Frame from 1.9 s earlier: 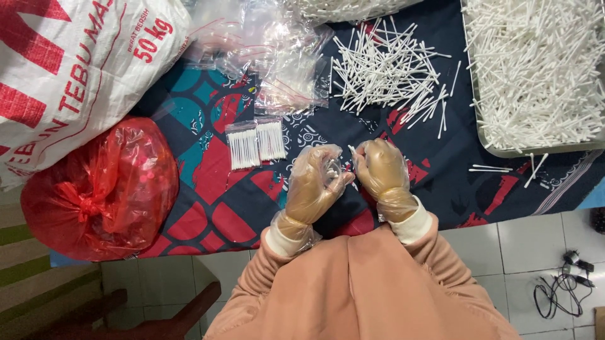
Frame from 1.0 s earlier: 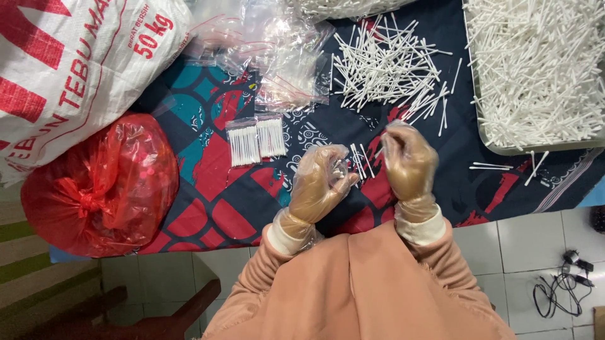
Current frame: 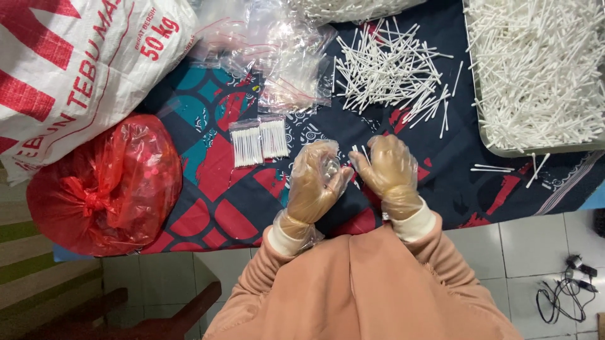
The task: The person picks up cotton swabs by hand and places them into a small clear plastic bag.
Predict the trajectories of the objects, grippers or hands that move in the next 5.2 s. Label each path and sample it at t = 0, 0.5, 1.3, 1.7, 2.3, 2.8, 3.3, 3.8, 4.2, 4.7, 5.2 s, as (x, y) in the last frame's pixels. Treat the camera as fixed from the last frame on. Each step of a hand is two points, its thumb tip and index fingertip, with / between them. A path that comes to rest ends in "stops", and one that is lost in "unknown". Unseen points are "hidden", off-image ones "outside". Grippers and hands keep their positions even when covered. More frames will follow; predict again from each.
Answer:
small clear zip bag for cotton swabs: (331, 167) (335, 168) (344, 175) (337, 170) (338, 171) (342, 176) (332, 169) (334, 172) (337, 178) (344, 192) (344, 190)
white cotton swab: (362, 159) (362, 151) (347, 169) hidden hidden hidden hidden hidden hidden hidden hidden
white cotton swab: (366, 154) (366, 154) (366, 154) (366, 154) (370, 144) (345, 170) hidden hidden hidden hidden hidden
white cotton swab: (358, 162) (358, 162) (358, 162) (358, 162) (358, 162) (358, 162) (358, 162) (354, 165) (369, 186) (344, 203) hidden
left hand: (352, 166)/(334, 153) (357, 165)/(338, 153) (358, 167)/(349, 152) (358, 172)/(346, 152) (359, 171)/(345, 151) (361, 168)/(351, 147) (353, 170)/(338, 152) (356, 170)/(340, 155) (359, 179)/(344, 160) (363, 195)/(357, 168) (360, 192)/(357, 172)
right hand: (356, 156)/(372, 146) (365, 152)/(367, 149) (346, 165)/(353, 167) (374, 137)/(373, 136) (374, 143)/(376, 139) (346, 168)/(349, 171) (362, 145)/(367, 143) (354, 167)/(361, 160) (387, 168)/(397, 166) (344, 179)/(353, 183) (347, 187)/(346, 195)

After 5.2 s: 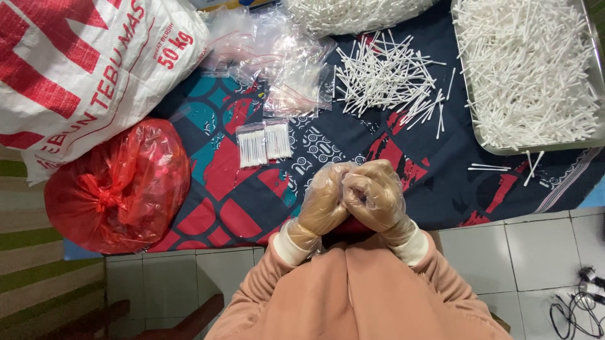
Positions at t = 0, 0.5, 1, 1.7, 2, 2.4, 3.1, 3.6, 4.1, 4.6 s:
small clear zip bag for cotton swabs: (344, 183) (355, 181) (367, 162) (366, 173) (368, 172) (368, 169) (366, 164) (376, 170) (371, 172) (366, 176)
left hand: (360, 188)/(357, 169) (371, 199)/(375, 173) (376, 172)/(366, 163) (356, 175)/(351, 141) (364, 174)/(365, 173) (361, 177)/(358, 180) (359, 174)/(361, 174) (365, 175)/(363, 177) (371, 176)/(367, 177) (369, 174)/(366, 168)
right hand: (346, 177)/(345, 185) (356, 193)/(351, 167) (369, 167)/(370, 174) (358, 189)/(361, 176) (355, 181)/(365, 170) (363, 172)/(371, 169) (354, 180)/(361, 175) (357, 171)/(367, 172) (363, 173)/(373, 172) (366, 173)/(376, 175)

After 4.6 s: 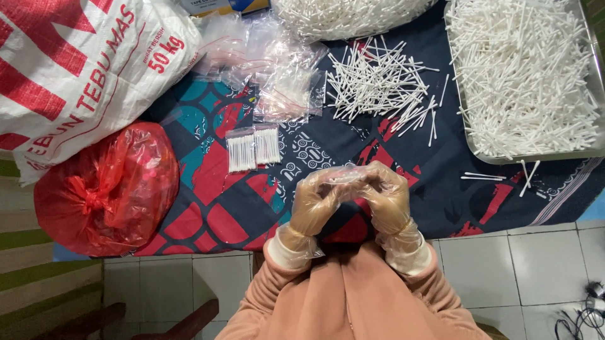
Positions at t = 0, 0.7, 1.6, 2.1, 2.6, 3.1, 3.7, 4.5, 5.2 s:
small clear zip bag for cotton swabs: (348, 181) (349, 187) (355, 188) (353, 192) (350, 196) (348, 189) (346, 198) (348, 191) (349, 197)
left hand: (350, 179)/(347, 173) (354, 182)/(348, 173) (352, 186)/(352, 184) (351, 186)/(355, 185) (346, 183)/(350, 188) (345, 176)/(348, 179) (351, 181)/(355, 180) (338, 175)/(338, 175) (355, 183)/(350, 180)
right hand: (348, 178)/(357, 180) (353, 173)/(356, 175) (371, 172)/(371, 169) (354, 182)/(355, 179) (348, 183)/(345, 177) (359, 181)/(361, 181) (347, 189)/(345, 185) (363, 178)/(374, 174) (351, 181)/(360, 170)

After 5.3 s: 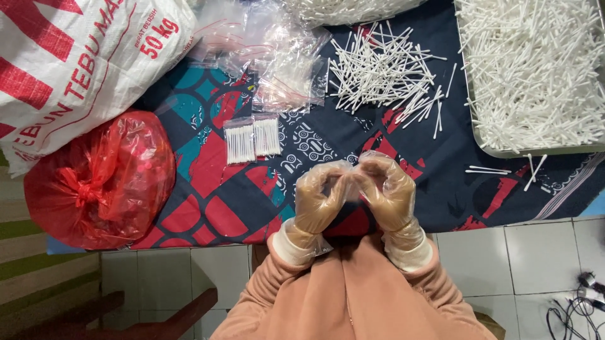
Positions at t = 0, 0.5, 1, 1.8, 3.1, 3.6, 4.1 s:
small clear zip bag for cotton swabs: (352, 187) (352, 185) (349, 182) (295, 126) (303, 121) (304, 120) (298, 118)
left hand: (350, 162)/(344, 158) (357, 177)/(353, 179) (355, 170)/(356, 174) (255, 153)/(248, 139) (283, 171)/(279, 141) (278, 192)/(259, 153) (269, 178)/(262, 141)
right hand: (355, 173)/(364, 160) (357, 173)/(353, 175) (359, 165)/(353, 168) (298, 111)/(301, 100) (305, 153)/(295, 123) (324, 142)/(309, 133) (300, 147)/(292, 136)

